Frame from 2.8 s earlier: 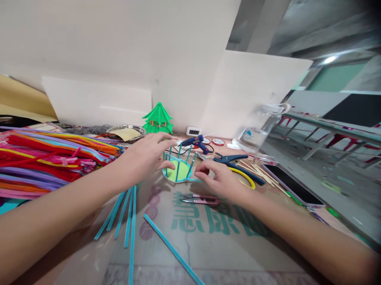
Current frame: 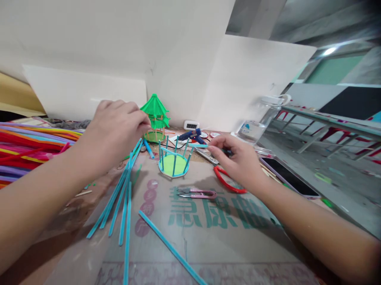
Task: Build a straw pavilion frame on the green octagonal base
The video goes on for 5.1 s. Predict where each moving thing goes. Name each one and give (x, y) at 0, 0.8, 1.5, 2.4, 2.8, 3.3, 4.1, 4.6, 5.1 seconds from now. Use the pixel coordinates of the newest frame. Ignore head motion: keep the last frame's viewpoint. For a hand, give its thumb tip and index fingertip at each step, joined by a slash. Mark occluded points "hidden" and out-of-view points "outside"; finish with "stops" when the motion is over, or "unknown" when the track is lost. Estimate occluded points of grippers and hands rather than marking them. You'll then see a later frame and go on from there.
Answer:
blue pipe cleaner strip: (199, 146) (196, 149) (186, 153) stops
left hand: (150, 125)/(143, 130) (129, 118)/(131, 117) (179, 154)/(175, 157) (177, 155)/(173, 156) (174, 152)/(174, 150) (173, 153)/(175, 152) (172, 154)/(177, 155) stops
right hand: (210, 146)/(210, 148) (205, 149)/(206, 152) (195, 153)/(193, 154) (197, 151)/(195, 153) (194, 150)/(192, 153) (194, 150)/(188, 152) (192, 152)/(186, 153) (195, 153)/(192, 155) (193, 154)/(191, 155)

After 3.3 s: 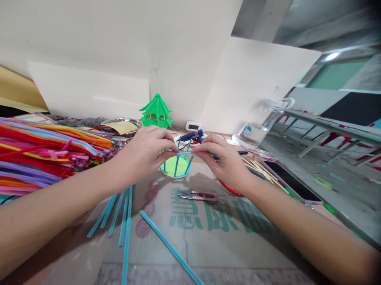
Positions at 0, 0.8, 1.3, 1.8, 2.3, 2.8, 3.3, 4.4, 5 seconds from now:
blue pipe cleaner strip: (186, 154) (185, 155) (187, 155) (187, 155) (186, 155) (186, 156) (195, 155) (214, 136) (206, 125)
scissors with red and yellow handles: (226, 184) (226, 184) (226, 184) (226, 184) hidden hidden hidden (227, 172) (231, 163)
left hand: (175, 153)/(178, 153) (175, 155)/(180, 156) (174, 155)/(179, 156) (175, 155)/(179, 157) (175, 155)/(180, 156) (174, 155)/(179, 156) (188, 163)/(196, 157) (186, 139)/(182, 147) (186, 137)/(180, 142)
right hand: (197, 151)/(191, 152) (195, 153)/(189, 154) (197, 154)/(194, 156) (196, 155)/(193, 156) (197, 155)/(195, 157) (197, 155)/(195, 158) (200, 155)/(198, 158) (228, 169)/(221, 161) (228, 163)/(223, 154)

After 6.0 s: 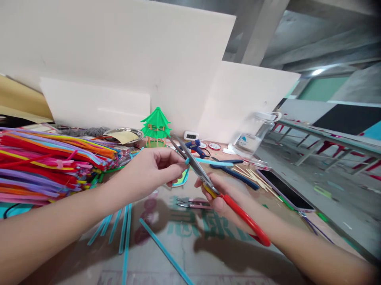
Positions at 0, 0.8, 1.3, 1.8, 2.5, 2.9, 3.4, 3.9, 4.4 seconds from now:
blue pipe cleaner strip: (202, 162) (185, 151) (178, 143) (189, 169) (204, 144) (188, 147) (188, 156) (185, 160) (188, 157)
scissors with red and yellow handles: (211, 188) (222, 172) (218, 180) stops
left hand: (183, 168)/(181, 173) (182, 157)/(182, 159) (174, 147)/(168, 152) (179, 170)/(177, 173) (169, 155)/(173, 150) (169, 165)/(172, 159) (169, 165)/(174, 161) (168, 164)/(174, 155) (177, 175)/(176, 151)
right hand: (213, 204)/(200, 193) (207, 173)/(208, 170) (216, 183)/(213, 172) (212, 164)/(208, 158) (214, 145)/(208, 146) (197, 147)/(194, 148) (196, 157)/(194, 158) (191, 160)/(190, 160) (193, 153)/(194, 156)

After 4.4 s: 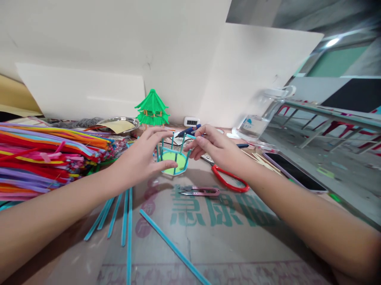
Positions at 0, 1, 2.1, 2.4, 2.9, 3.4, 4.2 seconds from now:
blue pipe cleaner strip: (189, 142) (183, 151) (184, 154) (184, 154) (188, 153) (186, 154) (181, 156)
left hand: (177, 162)/(175, 136) (171, 153)/(180, 147) (170, 155)/(181, 152) (171, 155)/(180, 154) (169, 156)/(179, 154) (170, 157)/(179, 154) (176, 159)/(179, 156)
right hand: (194, 137)/(195, 140) (193, 149)/(190, 153) (194, 150)/(190, 155) (194, 152)/(189, 156) (195, 147)/(193, 151) (191, 155)/(193, 154) (186, 155)/(185, 159)

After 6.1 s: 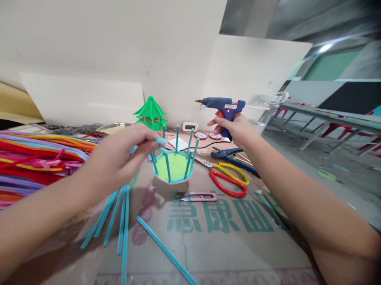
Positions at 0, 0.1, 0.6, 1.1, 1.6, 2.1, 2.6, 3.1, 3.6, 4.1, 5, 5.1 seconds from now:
green octagonal base with blue posts: (173, 166) (172, 176) stops
blue pipe cleaner strip: (161, 141) (167, 154) (153, 139) (171, 162) (171, 164) (171, 165) (171, 165) (171, 165) (171, 165) (171, 164) (158, 139) (161, 141)
dark blue hot glue gun: (224, 107) (224, 106) (225, 127) (217, 139) (211, 149) (209, 150) (207, 150) (206, 150) (205, 148) (203, 145) (192, 131) (188, 134)
left hand: (155, 145)/(157, 149) (161, 153)/(162, 158) (151, 144)/(163, 140) (166, 161)/(169, 160) (166, 163)/(168, 161) (166, 162)/(168, 162) (166, 162)/(168, 162) (166, 162)/(168, 163) (166, 162)/(168, 162) (166, 161)/(168, 161) (150, 139)/(156, 140) (152, 139)/(158, 140)
right hand: (212, 119)/(214, 119) (212, 119)/(213, 116) (220, 139)/(216, 147) unknown

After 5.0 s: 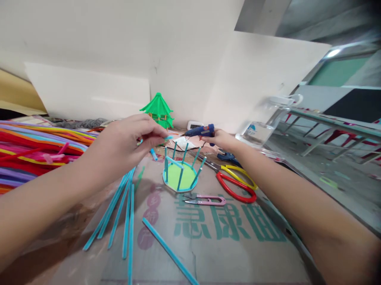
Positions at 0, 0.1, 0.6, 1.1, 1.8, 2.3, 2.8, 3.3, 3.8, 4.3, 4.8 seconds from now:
blue pipe cleaner strip: (169, 138) (172, 140) (179, 143) (196, 152) (195, 164) (191, 164) (187, 166) (184, 166) (183, 167) (193, 168) (193, 168)
dark blue hot glue gun: (201, 131) (196, 134) (195, 137) stops
left hand: (161, 138)/(167, 139) (163, 138)/(169, 139) (168, 145)/(175, 137) (187, 151)/(198, 118) (189, 164)/(202, 136) (183, 178)/(185, 162) (186, 177)/(185, 169) (186, 177)/(186, 169) (185, 178)/(186, 169) (185, 178)/(186, 167) (191, 180)/(199, 162)
right hand: (199, 141)/(202, 138) (195, 141)/(197, 141) (216, 139)/(214, 139) (208, 152)/(201, 154) (205, 167)/(195, 170) (200, 160)/(196, 165) (195, 166)/(191, 168) (195, 165)/(190, 169) (195, 169)/(189, 171) (207, 160)/(205, 157) (200, 172)/(198, 166)

